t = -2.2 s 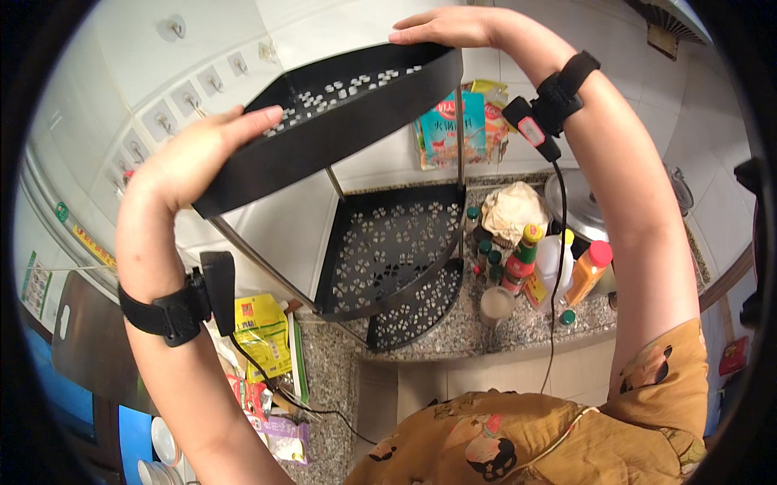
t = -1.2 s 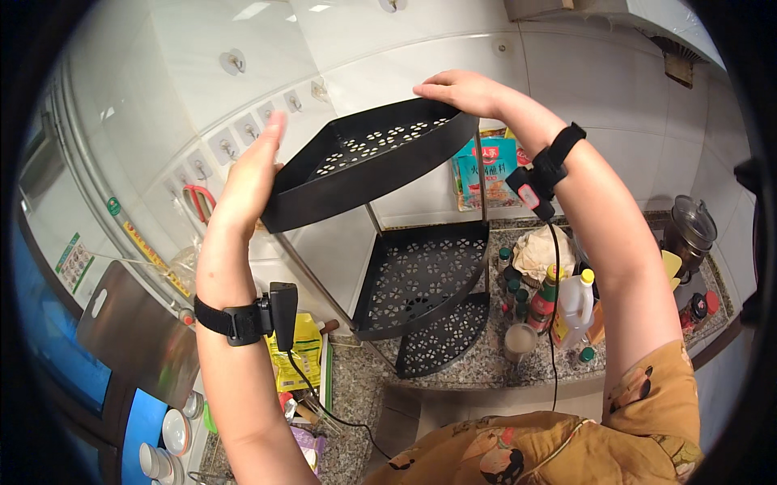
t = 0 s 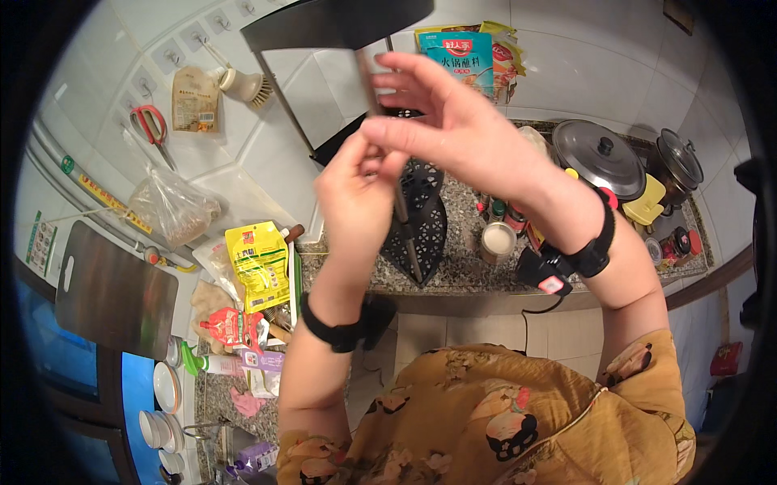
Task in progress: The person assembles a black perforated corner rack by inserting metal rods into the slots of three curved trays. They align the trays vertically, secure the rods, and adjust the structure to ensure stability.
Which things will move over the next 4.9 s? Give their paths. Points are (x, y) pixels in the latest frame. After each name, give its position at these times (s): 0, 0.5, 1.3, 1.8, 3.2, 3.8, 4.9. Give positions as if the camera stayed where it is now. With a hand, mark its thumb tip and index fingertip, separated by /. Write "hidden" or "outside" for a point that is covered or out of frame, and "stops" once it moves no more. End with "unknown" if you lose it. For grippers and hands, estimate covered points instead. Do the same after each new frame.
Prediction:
black three-tier corner rack: (370, 139) (386, 153) (365, 139) (329, 132) (358, 144) (366, 104) (392, 130)
left hand: (404, 149)/(394, 130) (256, 155)/(223, 137) (210, 32)/(240, 21) (233, 37)/(242, 64) (257, 15)/(259, 29) (372, 0)/(346, 31) (323, 137)/(268, 93)
right hand: (372, 131)/(382, 64) (445, 60)/(422, 44) (253, 30)/(279, 37) (233, 46)/(273, 64) (340, 15)/(376, 6) outside/(401, 13) (301, 22)/outside

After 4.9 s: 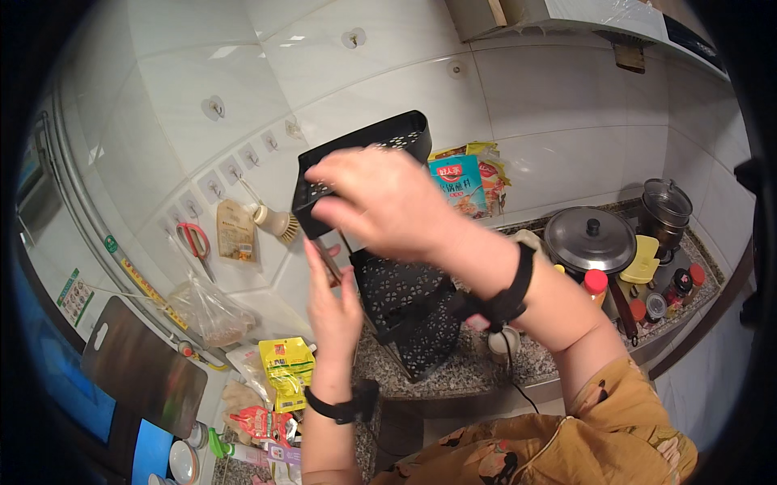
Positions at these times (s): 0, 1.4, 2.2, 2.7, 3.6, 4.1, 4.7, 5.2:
black three-tier corner rack: (395, 273) (408, 257) (404, 273) (410, 262) (397, 270) (389, 250) (380, 230) (370, 220)
left hand: (346, 274)/(301, 239) (381, 154)/(370, 182) (410, 321)/(373, 290) (409, 350)/(401, 336) (372, 345)/(347, 324) (394, 385)/(377, 365) (409, 378)/(390, 359) (409, 391)/(397, 375)
right hand: (324, 203)/(334, 177) (399, 142)/(408, 158) (344, 175)/(352, 169) (448, 221)/(449, 198) (448, 297)/(451, 279) (441, 263)/(444, 247) (425, 241)/(431, 226) (401, 236)/(407, 225)

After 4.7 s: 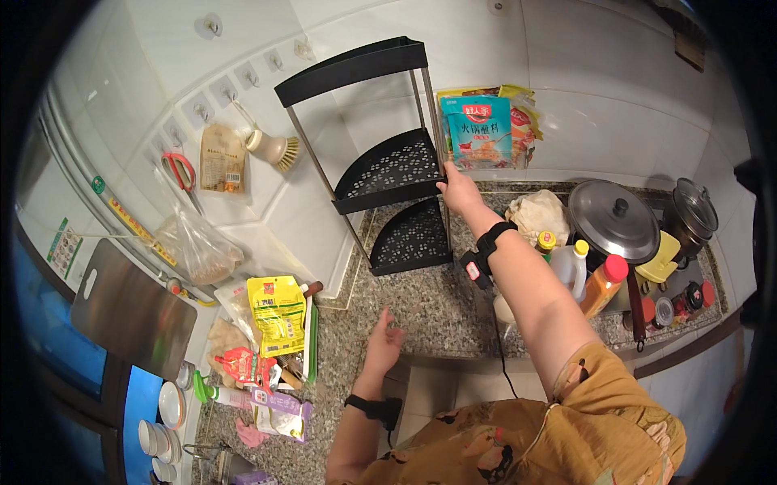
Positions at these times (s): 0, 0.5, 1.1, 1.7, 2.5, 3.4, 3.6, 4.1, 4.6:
black three-tier corner rack: (388, 167) (378, 155) (376, 153) (378, 155) stops
left hand: (401, 333)/(384, 309) (400, 347)/(389, 327) (390, 344)/(387, 329) (373, 345)/(367, 327) (379, 381)/(375, 369) (357, 401)/(352, 384) (345, 408)/(340, 393) (378, 345)/(373, 327) (367, 265)/(355, 250)
right hand: (438, 186)/(446, 170) (411, 177)/(420, 165) (403, 172)/(415, 160) (377, 221)/(397, 185) (545, 380)/(537, 369) (514, 380)/(511, 365) (502, 369)/(499, 352) (451, 322)/(451, 297) (425, 228)/(436, 208)

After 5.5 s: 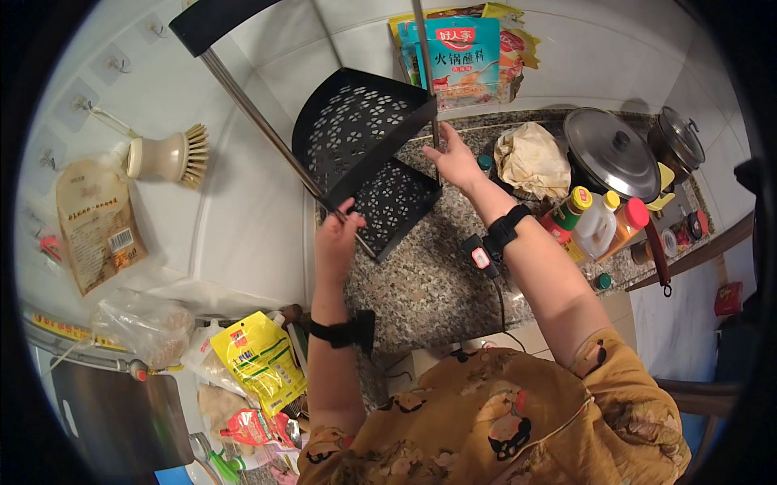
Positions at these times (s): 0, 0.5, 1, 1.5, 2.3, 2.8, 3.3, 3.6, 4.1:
black three-tier corner rack: (358, 127) (337, 145) (332, 136) (326, 121) (350, 126) (346, 130) (326, 138) (318, 125) (314, 122)
left hand: (353, 214)/(355, 205) (442, 228)/(408, 197) (370, 272)/(344, 251) (375, 287)/(355, 270) (326, 232)/(293, 217) (280, 194)/(267, 185) (286, 209)/(277, 207) (284, 190)/(276, 189) (280, 180)/(279, 189)
right hand: (424, 147)/(442, 125) (433, 234)/(431, 203) (410, 208)/(417, 202) (366, 205)/(373, 198) (446, 152)/(451, 143) (411, 162)/(442, 128) (384, 205)/(406, 182) (377, 196)/(395, 173) (374, 190)/(389, 167)

